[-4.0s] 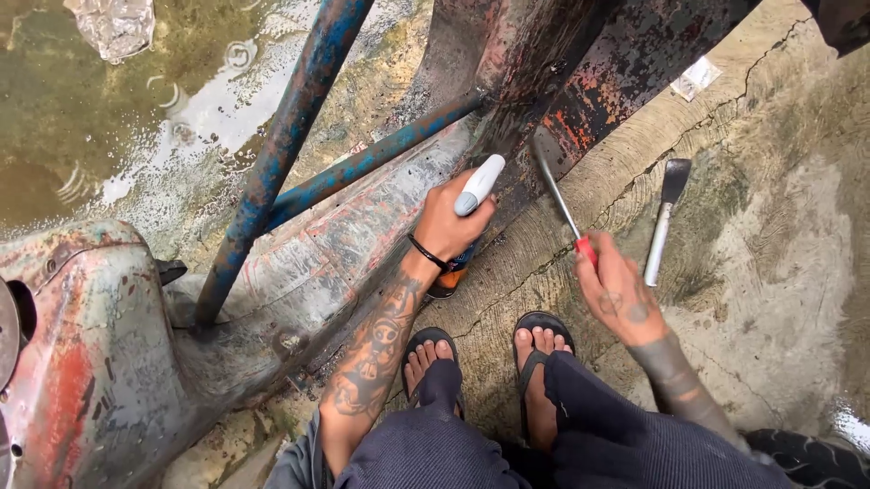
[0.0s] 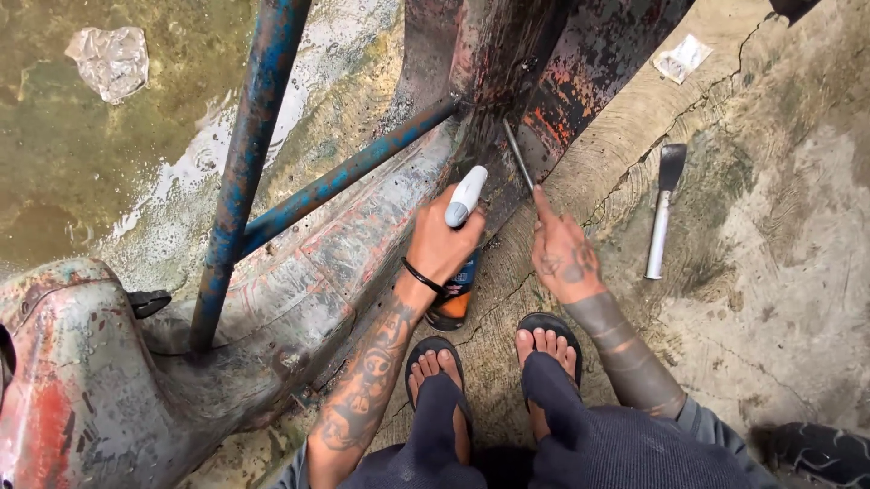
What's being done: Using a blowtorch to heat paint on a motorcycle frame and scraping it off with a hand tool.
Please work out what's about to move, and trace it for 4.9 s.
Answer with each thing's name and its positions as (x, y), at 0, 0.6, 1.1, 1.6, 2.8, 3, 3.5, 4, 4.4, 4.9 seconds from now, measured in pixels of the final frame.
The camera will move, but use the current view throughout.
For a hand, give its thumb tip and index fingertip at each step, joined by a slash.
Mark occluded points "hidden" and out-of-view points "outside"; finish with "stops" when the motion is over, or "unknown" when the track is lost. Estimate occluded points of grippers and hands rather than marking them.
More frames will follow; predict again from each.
blowtorch with white head and gas canister: (458, 238) (492, 257) (490, 256) (490, 245) (475, 252) (477, 254) (461, 235) (451, 246) (466, 227) (460, 226)
wire brush with red handle: (527, 177) (541, 195) (547, 179) (537, 188) (529, 268) (536, 288) stops
paint scraper with silver handle: (662, 209) (662, 209) (662, 209) (662, 209) (662, 209) (662, 209) (656, 222) (679, 230) stops
left hand: (478, 216)/(473, 200) (509, 238)/(498, 203) (511, 230)/(497, 196) (512, 224)/(496, 187) (497, 230)/(487, 194) (496, 236)/(489, 200) (482, 218)/(478, 184) (472, 229)/(469, 202) (477, 231)/(476, 200) (462, 230)/(474, 195)
right hand: (543, 229)/(542, 190) (542, 231)/(545, 193) (546, 226)/(547, 198) (540, 235)/(536, 203) (521, 295)/(524, 271) (543, 294)/(563, 267) (638, 268)/(649, 259) (588, 258)/(612, 236) (462, 241)/(457, 223) (463, 241)/(461, 232)

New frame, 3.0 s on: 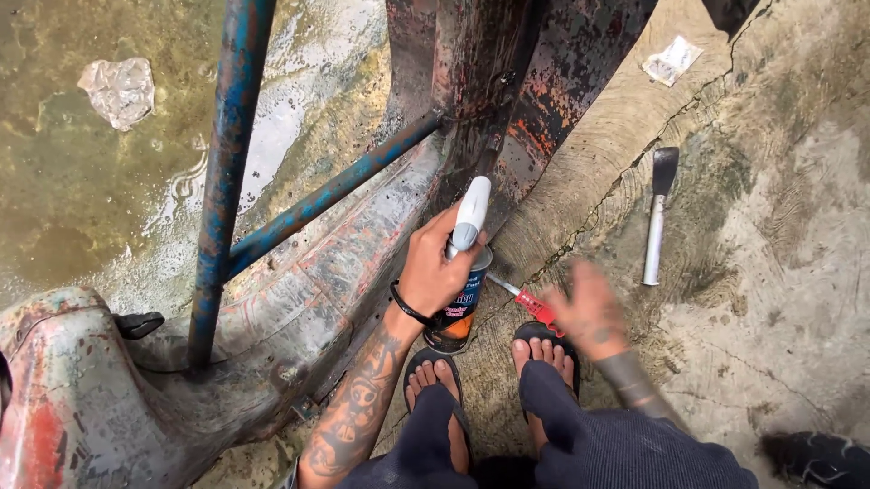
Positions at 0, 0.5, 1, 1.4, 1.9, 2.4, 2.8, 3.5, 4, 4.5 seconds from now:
blowtorch with white head and gas canister: (464, 258) (451, 239) (443, 250) (454, 231) (449, 230) (449, 226) (450, 228) (442, 247) (438, 244) (434, 243)
paint scraper with silver handle: (658, 215) (660, 215) (662, 229) (662, 229) (662, 229) (662, 229) (662, 229) (636, 243) (524, 243) (482, 219)
left hand: (481, 240)/(475, 203) (471, 221)/(468, 187) (463, 232)/(460, 205) (468, 234)/(466, 203) (452, 234)/(464, 198) (454, 229)/(461, 195) (456, 229)/(463, 196) (459, 237)/(462, 216) (458, 230)/(459, 200) (455, 231)/(458, 199)
right hand: (548, 291)/(569, 264) (650, 262)/(663, 252) (588, 255)/(611, 232) (449, 246)/(443, 229) (451, 245)/(448, 237) (446, 242)/(447, 231) (450, 240)/(447, 228) (637, 278)/(651, 277) (518, 281)/(509, 286) (471, 248)/(465, 242)

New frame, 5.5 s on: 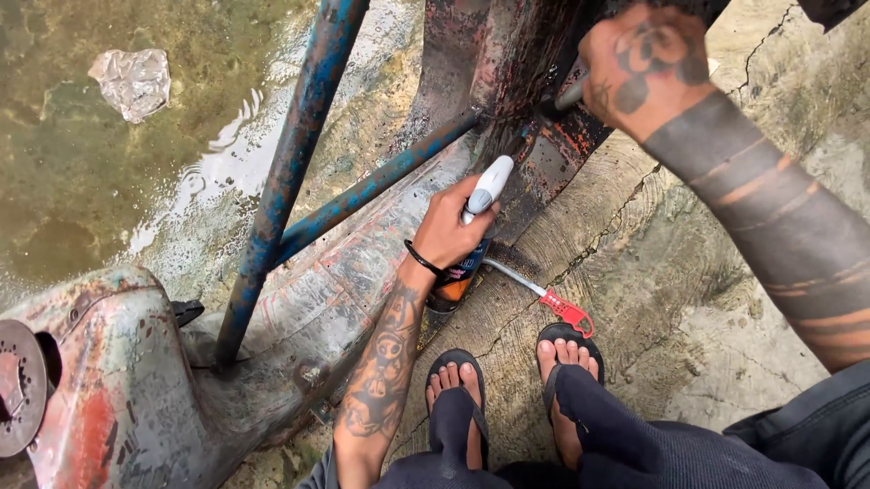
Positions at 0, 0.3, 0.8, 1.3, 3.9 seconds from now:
blowtorch with white head and gas canister: (472, 221) (473, 231) (476, 229) (473, 234) (463, 250)
paint scraper with silver handle: (571, 96) (573, 108) (576, 114) (566, 129) (561, 133)
left hand: (493, 212)/(494, 187) (494, 214)/(495, 183) (495, 220)/(496, 188) (495, 225)/(497, 194) (481, 246)/(482, 221)
right hand: (605, 63)/(618, 72) (600, 87)/(618, 80) (602, 95)/(613, 85) (581, 99)/(600, 108) (569, 123)/(585, 114)

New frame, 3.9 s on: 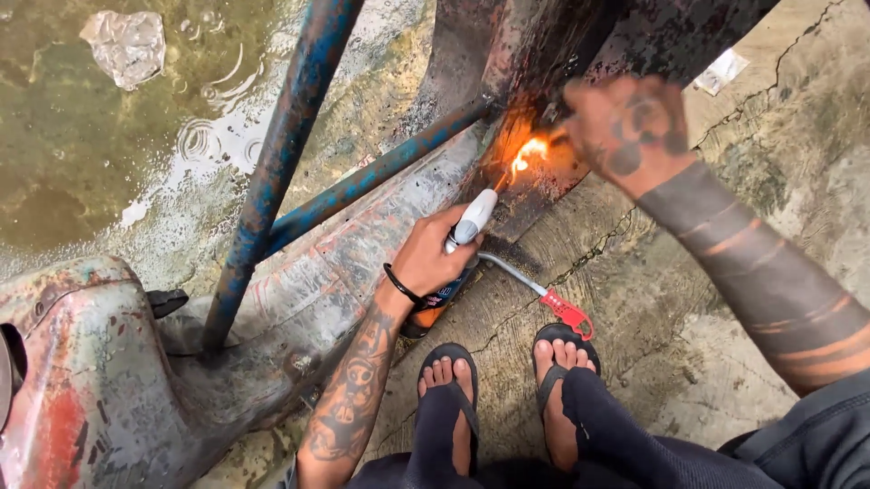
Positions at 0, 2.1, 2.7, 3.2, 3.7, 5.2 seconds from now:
blowtorch with white head and gas canister: (457, 249) (433, 290) (438, 290) (431, 288) (433, 276) (442, 310)
paint scraper with silver handle: (563, 130) (551, 146) (544, 155) (547, 146) (551, 130) (542, 213)
left hand: (475, 246)/(478, 219) (451, 287)/(451, 263) (457, 277)/(457, 250) (447, 291)/(447, 261) (449, 289)/(449, 255) (459, 300)/(458, 268)
right hand: (570, 118)/(587, 110) (567, 136)/(564, 105) (561, 144)/(556, 118) (558, 151)/(559, 123) (571, 140)/(564, 106) (569, 242)/(562, 220)

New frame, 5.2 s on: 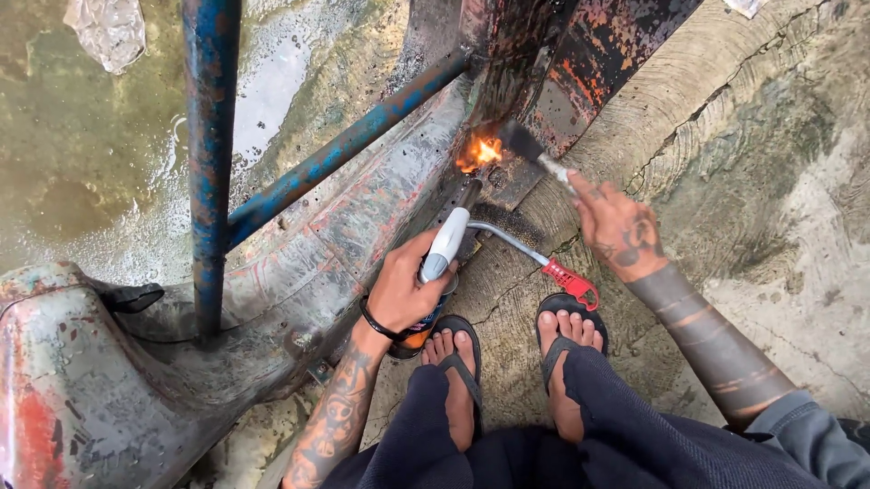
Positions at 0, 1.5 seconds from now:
blowtorch with white head and gas canister: (434, 276) (408, 243)
paint scraper with silver handle: (551, 166) (645, 182)
left hand: (451, 265)/(451, 231) (454, 232)/(446, 178)
right hand: (579, 198)/(573, 173) (692, 241)/(710, 208)

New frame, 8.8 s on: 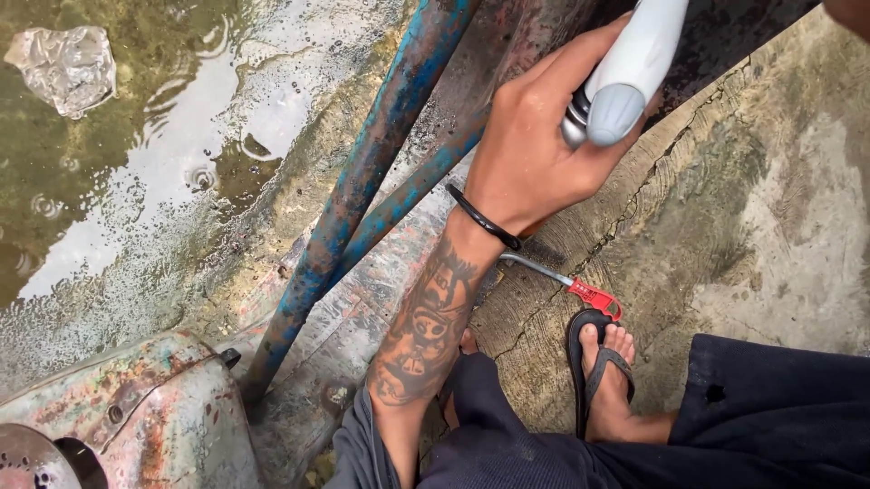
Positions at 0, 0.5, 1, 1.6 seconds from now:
blowtorch with white head and gas canister: (609, 115) (610, 124) (601, 128) (583, 134)
paint scraper with silver handle: hidden hidden (869, 43) (838, 44)
left hand: (645, 114)/(627, 26) (646, 117)/(631, 30) (641, 117)/(631, 39) (626, 119)/(617, 45)

